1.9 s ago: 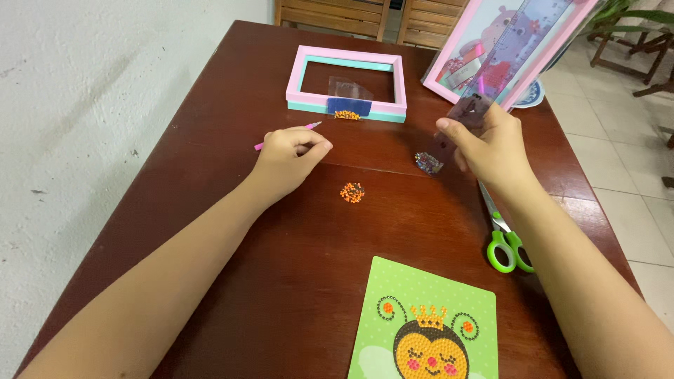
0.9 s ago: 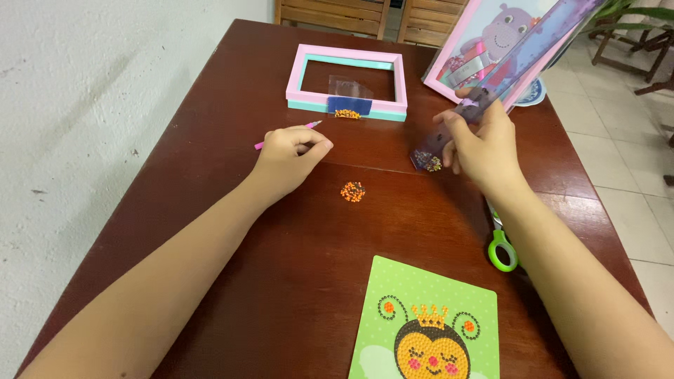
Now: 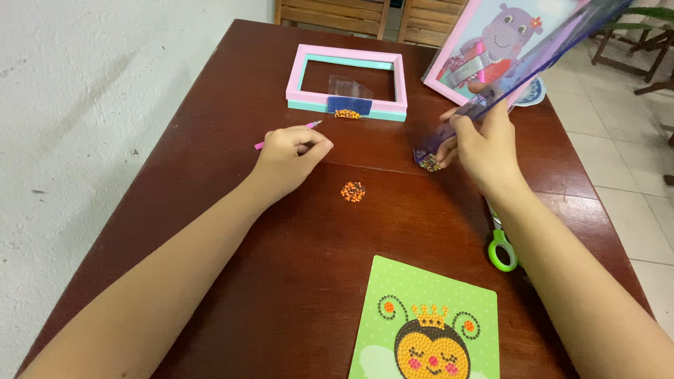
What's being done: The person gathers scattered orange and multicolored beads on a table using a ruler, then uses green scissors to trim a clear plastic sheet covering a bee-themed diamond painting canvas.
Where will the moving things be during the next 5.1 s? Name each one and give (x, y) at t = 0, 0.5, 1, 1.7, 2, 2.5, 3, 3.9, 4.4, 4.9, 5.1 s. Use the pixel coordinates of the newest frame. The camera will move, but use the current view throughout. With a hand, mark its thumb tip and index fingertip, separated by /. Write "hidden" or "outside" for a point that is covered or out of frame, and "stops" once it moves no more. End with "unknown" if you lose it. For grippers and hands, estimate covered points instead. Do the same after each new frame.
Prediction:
translucent purple ruler: (508, 84) (511, 84) (529, 82) (495, 78) (489, 80) (494, 78) (495, 79) (511, 80) (509, 82) (512, 82) (520, 81)
right hand: (457, 118)/(471, 93) (455, 115)/(472, 96) (468, 100)/(491, 86) (445, 115)/(473, 89) (444, 116)/(466, 98) (444, 121)/(468, 90) (444, 122)/(463, 97) (474, 104)/(490, 106) (472, 107)/(484, 109) (476, 108)/(485, 110) (486, 108)/(492, 109)

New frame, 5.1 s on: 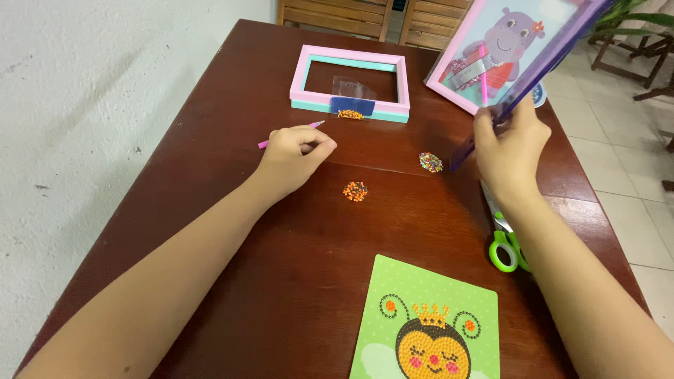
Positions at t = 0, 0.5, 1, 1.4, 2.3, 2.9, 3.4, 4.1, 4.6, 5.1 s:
translucent purple ruler: (524, 84) (532, 87) (627, 97) (546, 118) (518, 169) (509, 184) (513, 189) stops
green bee canvas: (430, 351) (430, 351) (430, 351) (417, 349) (399, 338) (387, 319) (389, 326) (389, 319) stops
left hand: (325, 148)/(333, 149) (328, 144)/(328, 158) (412, 263)/(413, 252) (378, 311)/(384, 289) (356, 264)/(348, 269) (348, 247)/(326, 250) (326, 351)/(371, 240) (338, 311)/(359, 222) (319, 202)/(331, 194) (259, 139)/(257, 132)
right hand: (490, 111)/(496, 112) (495, 109)/(502, 97) (576, 114)/(578, 123) (546, 164)/(557, 157) (527, 195)/(541, 188) (519, 204)/(531, 191) (497, 201)/(502, 170) (438, 292)/(416, 230) (533, 191)/(530, 186) (520, 183)/(518, 179)

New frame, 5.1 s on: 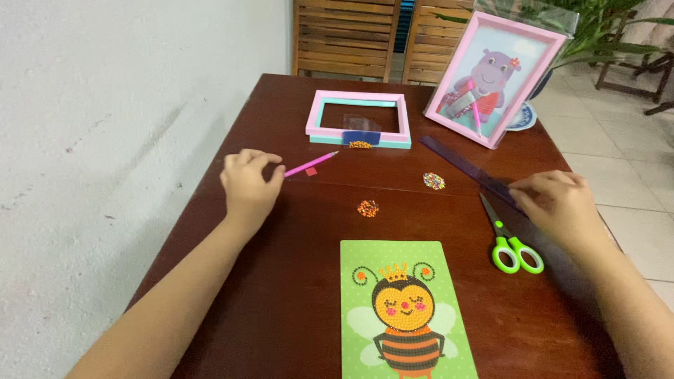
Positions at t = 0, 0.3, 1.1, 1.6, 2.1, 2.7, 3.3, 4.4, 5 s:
pink applicator pen: (311, 164) (311, 162) (426, 233) (503, 188) (488, 169) (435, 210) (443, 211) stops
left hand: (281, 168)/(279, 162) (291, 173)/(291, 176) (397, 253)/(400, 253) (428, 371)/(428, 376) (374, 376)/(347, 318) outside/(359, 332) (373, 359)/(353, 326) (365, 348)/(368, 318) (368, 329)/(354, 325)
right hand: (515, 193)/(512, 190) (494, 201)/(491, 196) (439, 236)/(425, 223) (487, 187)/(501, 185) (473, 196)/(491, 170) (445, 223)/(437, 205) (446, 275)/(444, 267) (445, 329)/(446, 311) (445, 330)/(449, 339)

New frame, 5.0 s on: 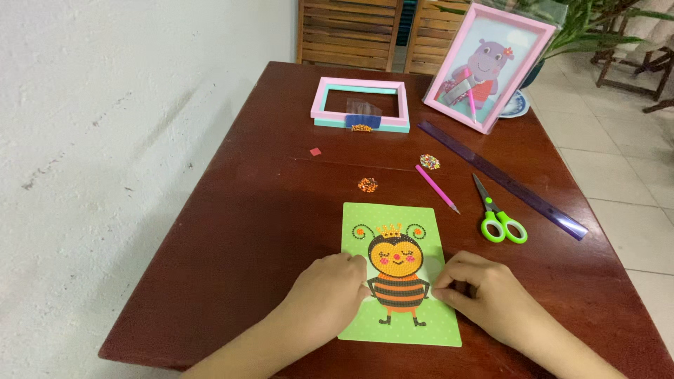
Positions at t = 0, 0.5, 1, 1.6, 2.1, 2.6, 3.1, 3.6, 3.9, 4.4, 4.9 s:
green-handled scissors: (494, 211) (494, 211) (494, 211) (494, 211) (494, 211) (494, 211) (494, 211) (494, 211) (494, 211) (494, 210) (524, 216)
clear plastic cover sheet: (399, 287) (400, 291) (401, 294) (400, 295) (401, 297) (402, 299) stops
left hand: (365, 290)/(353, 287) (362, 290)/(356, 294) (360, 291)/(354, 299) (357, 290)/(353, 302) (357, 294)/(353, 302) (356, 297)/(351, 305) (355, 300)/(348, 306) (356, 302)/(356, 307) stops
right hand: (435, 291)/(438, 299) (437, 298)/(441, 302) (440, 301)/(440, 305) (442, 303)/(442, 308) (444, 304)/(444, 309) (449, 302)/(448, 310) (450, 303)/(452, 309) (449, 307)/(449, 306) (470, 277)/(462, 272) (501, 230)/(517, 229) (545, 247)/(558, 217)

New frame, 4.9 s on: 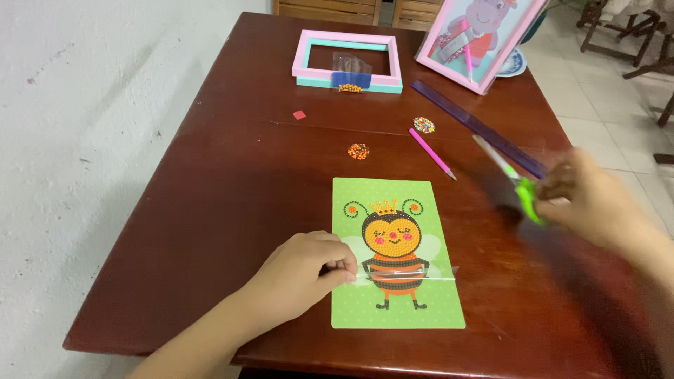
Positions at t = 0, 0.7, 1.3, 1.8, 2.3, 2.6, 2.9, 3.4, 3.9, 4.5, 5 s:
green-handled scissors: (520, 181) (501, 267) (485, 268) (484, 269) (484, 270) (485, 269) (486, 268) (488, 267) (488, 267) (480, 268) (469, 268)
right hand: (539, 212)/(555, 181) (533, 294)/(503, 258) (517, 292)/(486, 260) (518, 292)/(485, 263) (516, 294)/(487, 267) (520, 286)/(488, 267) (519, 286)/(490, 266) (523, 281)/(490, 268) (524, 279)/(492, 265) (518, 285)/(479, 265) (520, 284)/(469, 262)

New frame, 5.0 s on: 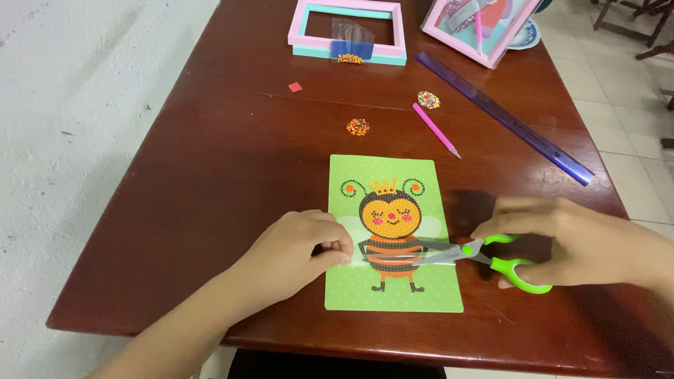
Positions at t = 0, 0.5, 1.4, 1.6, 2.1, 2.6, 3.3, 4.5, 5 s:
green-handled scissors: (472, 251) (468, 249) (468, 247) (467, 246) (461, 249) (447, 249) (442, 249) (434, 249) (424, 249)
right hand: (524, 268)/(471, 245) (513, 263)/(468, 242) (504, 260)/(471, 243) (505, 259)/(470, 240) (494, 267)/(460, 243) (488, 267)/(450, 244) (483, 262)/(447, 245) (474, 261)/(440, 246) (470, 261)/(428, 244)

